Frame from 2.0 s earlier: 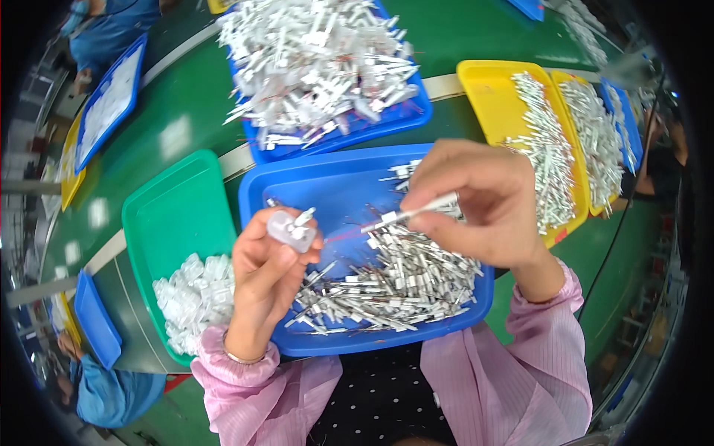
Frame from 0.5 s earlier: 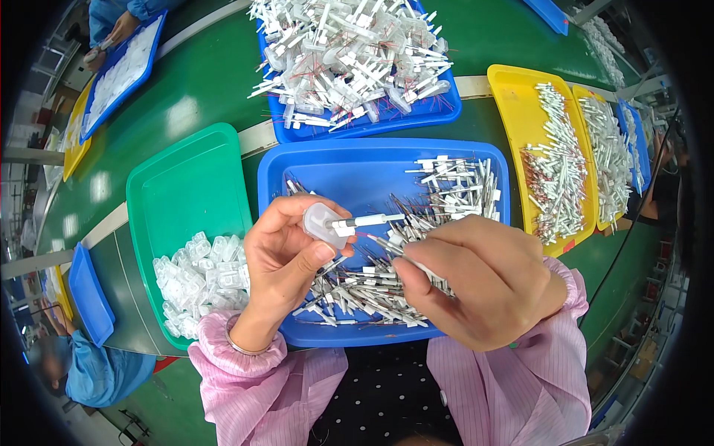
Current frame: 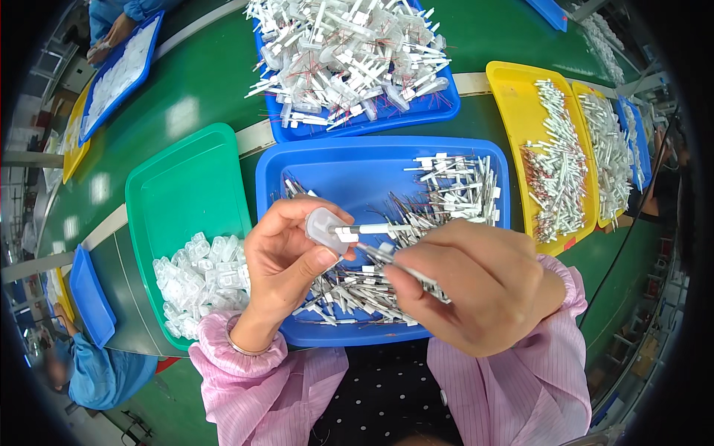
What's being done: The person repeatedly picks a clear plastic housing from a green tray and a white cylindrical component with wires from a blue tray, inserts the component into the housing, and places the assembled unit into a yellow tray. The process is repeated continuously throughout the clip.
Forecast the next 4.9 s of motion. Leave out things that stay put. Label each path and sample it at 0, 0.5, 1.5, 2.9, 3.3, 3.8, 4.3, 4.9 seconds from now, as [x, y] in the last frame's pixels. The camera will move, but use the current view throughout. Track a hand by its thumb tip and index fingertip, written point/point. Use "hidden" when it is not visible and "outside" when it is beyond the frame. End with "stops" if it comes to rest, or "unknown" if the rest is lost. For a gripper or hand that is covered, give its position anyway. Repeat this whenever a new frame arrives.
clear plastic housing: [327, 230] [329, 232] [278, 132] hidden hidden hidden hidden hidden
white cylindrical component with red wire: [404, 269] [376, 233] [315, 134] hidden hidden hidden hidden hidden
blue tray of assembled units: [353, 61] [353, 61] [353, 61] [345, 37] [350, 38] [359, 33] [387, 24] [458, 19]
left hand: [333, 253]/[325, 207] [332, 256]/[330, 215] [284, 147]/[272, 131] [243, 125]/[254, 116] [252, 142]/[265, 118] [270, 149]/[271, 112] [280, 130]/[272, 99] [290, 140]/[284, 103]
right hand: [405, 271]/[411, 255] [365, 242]/[370, 231] [506, 149]/[497, 140] [431, 107]/[424, 97] [427, 96]/[424, 85] [428, 83]/[426, 70] [442, 83]/[441, 70] [468, 113]/[473, 92]

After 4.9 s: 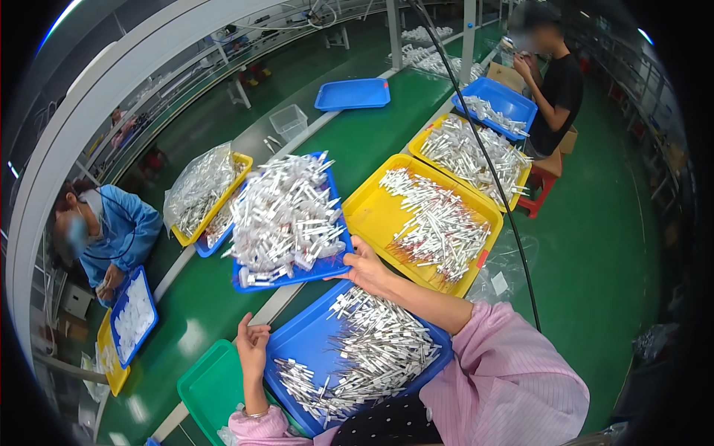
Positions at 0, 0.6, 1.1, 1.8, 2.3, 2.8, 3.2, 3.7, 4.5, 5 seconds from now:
blue tray of assembled units: [290, 221] [312, 173] [329, 147] [337, 143] [320, 167] stops
blue tray with red sticker: outside outside outside outside outside outside outside outside outside [196, 295]
left hand: [265, 333]/[250, 314] [271, 332]/[258, 314] [270, 334]/[259, 316] [271, 333]/[260, 317] [267, 335]/[258, 319] [278, 332]/[256, 313] [291, 416]/[259, 395] outside outside [198, 371]/[190, 361]
right hand: [340, 259]/[336, 244] [339, 206]/[343, 194] [339, 176]/[348, 169] [346, 172]/[355, 180] [312, 172]/[301, 179] [374, 253]/[353, 252] [450, 355]/[438, 340] [448, 335]/[443, 326] [434, 313]/[444, 307] [429, 306]/[438, 307]

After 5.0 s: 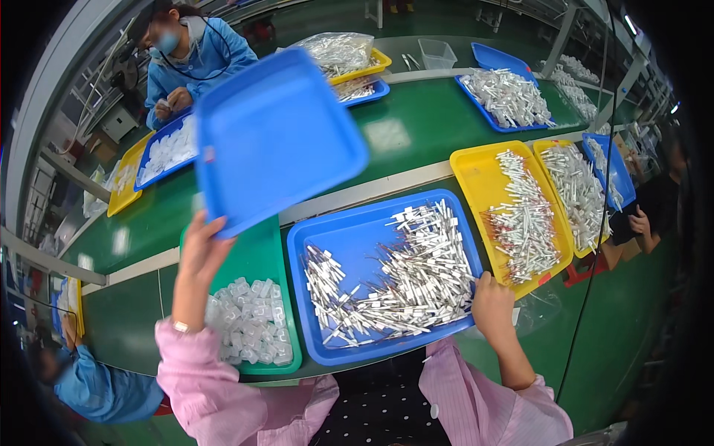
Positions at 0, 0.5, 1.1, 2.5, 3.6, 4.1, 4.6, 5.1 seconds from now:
blue tray with red sticker: [277, 139] [209, 125] [198, 147] [330, 164] stops
assembled housing with two white components: hidden hidden [316, 105] [357, 174] stops
clear plastic housing: hidden hidden hidden hidden [253, 282] [305, 250] [321, 257] [331, 265]
white cylindrical component with wires: hidden hidden hidden hidden hidden hidden [399, 236] [382, 251]
left hand: [222, 219]/[220, 205] [176, 231]/[170, 221] [188, 258]/[179, 247] [267, 239]/[256, 215] [247, 292]/[246, 274] [301, 252]/[308, 230] [310, 262]/[322, 235] [327, 273]/[332, 244]
right hand: [478, 283]/[484, 289] [393, 130]/[393, 135] [321, 97]/[320, 99] [439, 251]/[431, 226] [408, 269]/[385, 235] [381, 266]/[373, 258] [395, 240]/[391, 234] [382, 256]/[379, 245]

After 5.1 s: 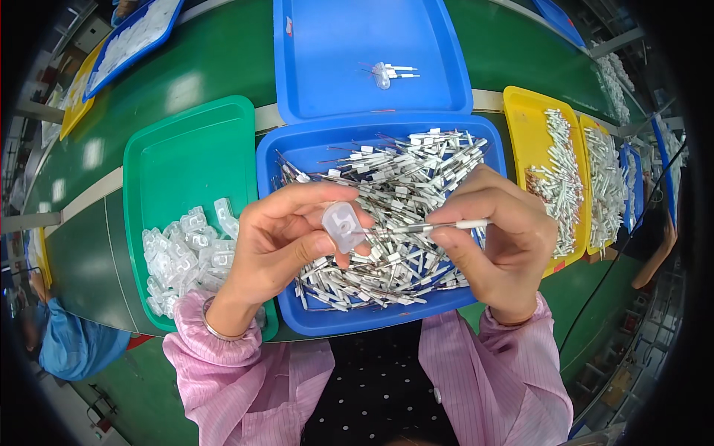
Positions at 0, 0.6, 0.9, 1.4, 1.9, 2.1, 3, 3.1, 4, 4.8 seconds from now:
clear plastic housing: [344, 226] [341, 234] [342, 234] [345, 236] [353, 240] [355, 231] [358, 263] [332, 239] [330, 227] [340, 230]
white cylindrical component with wires: [441, 226] [433, 235] [416, 257] [432, 244] [395, 252] [387, 227] [390, 273] [364, 245] [358, 233] [366, 238]
left hand: [335, 241]/[350, 189] [334, 251]/[345, 197] [340, 250]/[346, 198] [346, 253]/[351, 200] [349, 260]/[362, 213] [353, 254]/[362, 207] [361, 282]/[363, 242] [336, 258]/[333, 217] [331, 242]/[328, 210] [341, 243]/[340, 211]
right hand: [435, 232]/[441, 217] [432, 245]/[441, 228] [429, 264]/[438, 246] [436, 252]/[443, 235] [414, 254]/[415, 242] [401, 232]/[401, 219] [407, 286]/[413, 273] [505, 189]/[503, 177] [654, 132]/[656, 114] [533, 164]/[536, 156]

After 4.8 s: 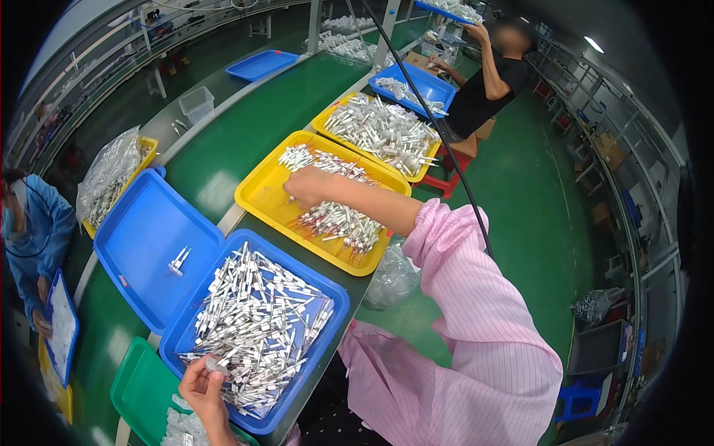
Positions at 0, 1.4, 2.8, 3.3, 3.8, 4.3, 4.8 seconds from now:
clear plastic housing: [214, 366] [188, 360] [201, 363] [206, 358] [149, 271] stops
white cylindrical component with wires: [231, 359] [200, 347] [212, 347] [218, 350] [143, 255] [150, 258] [150, 258]
white cylindrical component with red wire: [292, 198] [204, 307] [212, 342] [216, 343] [148, 254] stops
clear plastic housing: hidden hidden hidden hidden hidden [152, 376] [184, 354]
left hand: [218, 371]/[209, 357] [192, 368]/[180, 344] [210, 372]/[194, 353] [215, 369]/[197, 351] [177, 398]/[169, 400] [141, 381]/[147, 384] [179, 363]/[173, 337]
right hand: [304, 202]/[302, 194] [209, 309]/[201, 305] [217, 356]/[213, 352] [222, 359]/[225, 350] [150, 256]/[154, 251] [232, 282]/[228, 285] [207, 303]/[200, 297]

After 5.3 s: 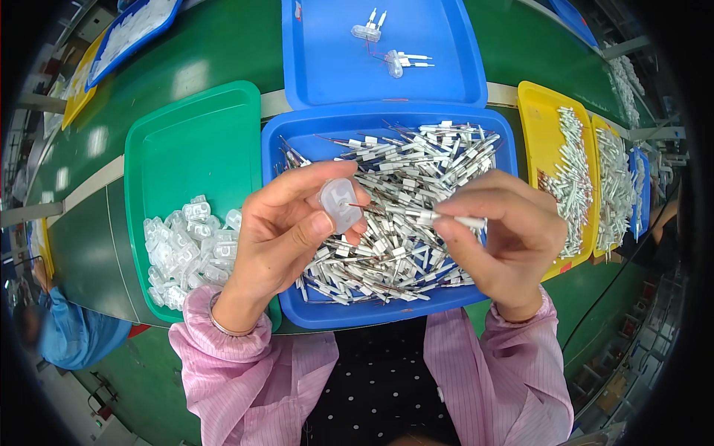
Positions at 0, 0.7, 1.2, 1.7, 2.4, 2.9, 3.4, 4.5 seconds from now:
clear plastic housing: [340, 204] [345, 212] [346, 222] [341, 222] [341, 223] [349, 226] [360, 244] [332, 188]
white cylindrical component with wires: [435, 217] [428, 232] [437, 232] [437, 247] [436, 253] [394, 234] [382, 246] [360, 195]
left hand: [329, 221]/[346, 159] [345, 233]/[355, 175] [341, 244]/[355, 193] [340, 240]/[352, 193] [337, 246]/[353, 196] [347, 244]/[357, 199] [370, 268]/[361, 235] [335, 207]/[331, 179]
right hand: [441, 218]/[444, 204] [441, 237]/[440, 219] [443, 240]/[447, 233] [446, 251]/[450, 246] [439, 251]/[449, 253] [418, 238]/[426, 228] [396, 247]/[399, 245] [554, 171]/[555, 166]

